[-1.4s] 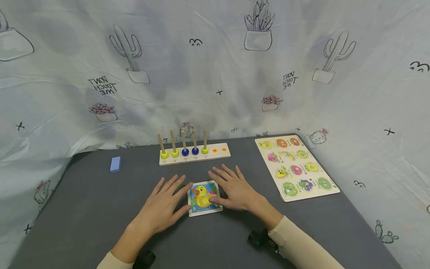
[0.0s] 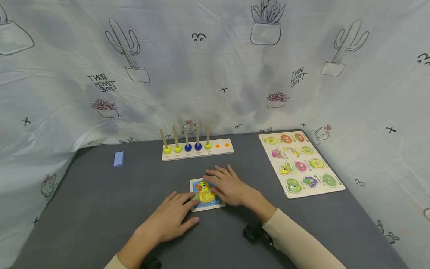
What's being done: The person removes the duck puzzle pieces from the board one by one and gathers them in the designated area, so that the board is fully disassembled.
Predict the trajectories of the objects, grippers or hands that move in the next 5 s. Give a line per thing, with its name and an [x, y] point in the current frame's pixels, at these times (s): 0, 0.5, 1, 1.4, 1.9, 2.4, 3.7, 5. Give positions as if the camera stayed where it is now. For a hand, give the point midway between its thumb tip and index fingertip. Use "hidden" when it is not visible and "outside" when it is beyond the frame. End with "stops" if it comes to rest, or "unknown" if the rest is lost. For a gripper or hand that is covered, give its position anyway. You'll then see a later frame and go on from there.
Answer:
left hand: [197, 212] [200, 213] [202, 217] [201, 216] [201, 216] [201, 216] [201, 216] [208, 208]
right hand: [204, 185] [198, 183] [193, 182] [192, 185] [193, 186] [194, 186] [191, 186] [190, 184]

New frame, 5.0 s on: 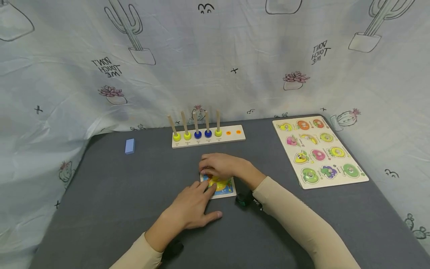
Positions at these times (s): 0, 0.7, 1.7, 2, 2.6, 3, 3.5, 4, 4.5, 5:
wooden duck puzzle board: [218, 184] [218, 184] [218, 184] [218, 182] [218, 182] [214, 183] [208, 185] stops
blue and orange duck beak puzzle piece: hidden [208, 174] [208, 172] [210, 170] [227, 163] [238, 163] [237, 169] [237, 169] [237, 168] hidden
left hand: [218, 200] [230, 200] [229, 201] [229, 201] [227, 198] [222, 200] [214, 200] stops
right hand: [199, 175] [202, 173] [205, 172] [206, 167] [224, 159] [233, 158] [231, 165] [232, 169] [233, 168] [218, 164]

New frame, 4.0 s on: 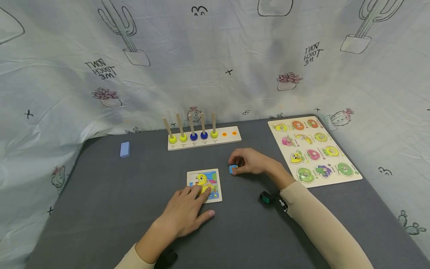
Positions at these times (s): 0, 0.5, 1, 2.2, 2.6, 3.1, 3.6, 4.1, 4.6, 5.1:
left hand: [210, 202] [211, 202] [212, 203] [214, 201] [214, 202] [214, 201] [217, 195] stops
right hand: [229, 170] [229, 169] [214, 165] [194, 177] [194, 178] [193, 177] [193, 176] [193, 173] [194, 173] [198, 174]

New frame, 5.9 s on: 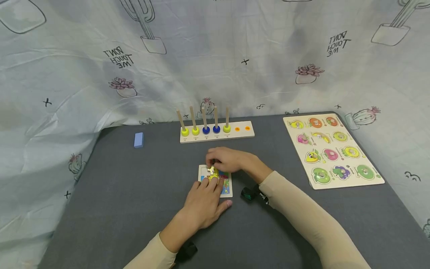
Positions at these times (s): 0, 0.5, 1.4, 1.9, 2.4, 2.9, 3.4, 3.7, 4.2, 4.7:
yellow duck head puzzle piece: [213, 171] [214, 172] [232, 155] [253, 154] [262, 162] [262, 163] [262, 163] stops
right hand: [208, 167] [209, 168] [227, 152] [249, 150] [257, 159] [258, 162] [258, 165] [258, 164] [247, 160] [221, 170]

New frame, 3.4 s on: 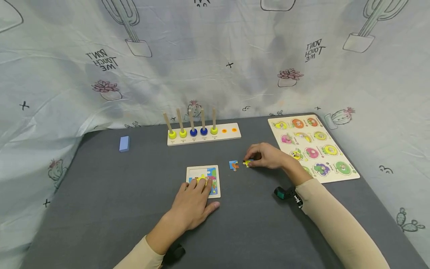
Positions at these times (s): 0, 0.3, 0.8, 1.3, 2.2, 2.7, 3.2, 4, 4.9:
blue, green and pink puzzle piece: [212, 172] [212, 172] [212, 172] [212, 172] [211, 174] [212, 175] [212, 172] [211, 170] [246, 163]
right hand: [245, 164] [245, 164] [234, 160] [208, 171] [202, 175] [202, 174] [202, 172] [206, 167] [236, 160]

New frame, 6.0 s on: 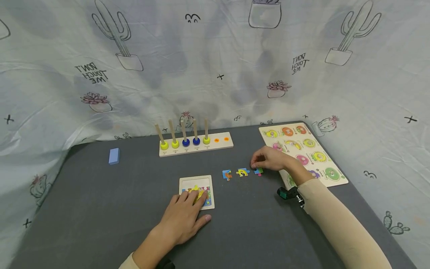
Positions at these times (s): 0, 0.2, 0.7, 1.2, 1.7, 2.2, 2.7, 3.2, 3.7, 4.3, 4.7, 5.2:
left hand: [207, 206] [206, 208] [207, 213] [211, 219] [214, 217] stops
right hand: [250, 168] [250, 167] [237, 171] [210, 178] [195, 180] [188, 184] [186, 188] stops

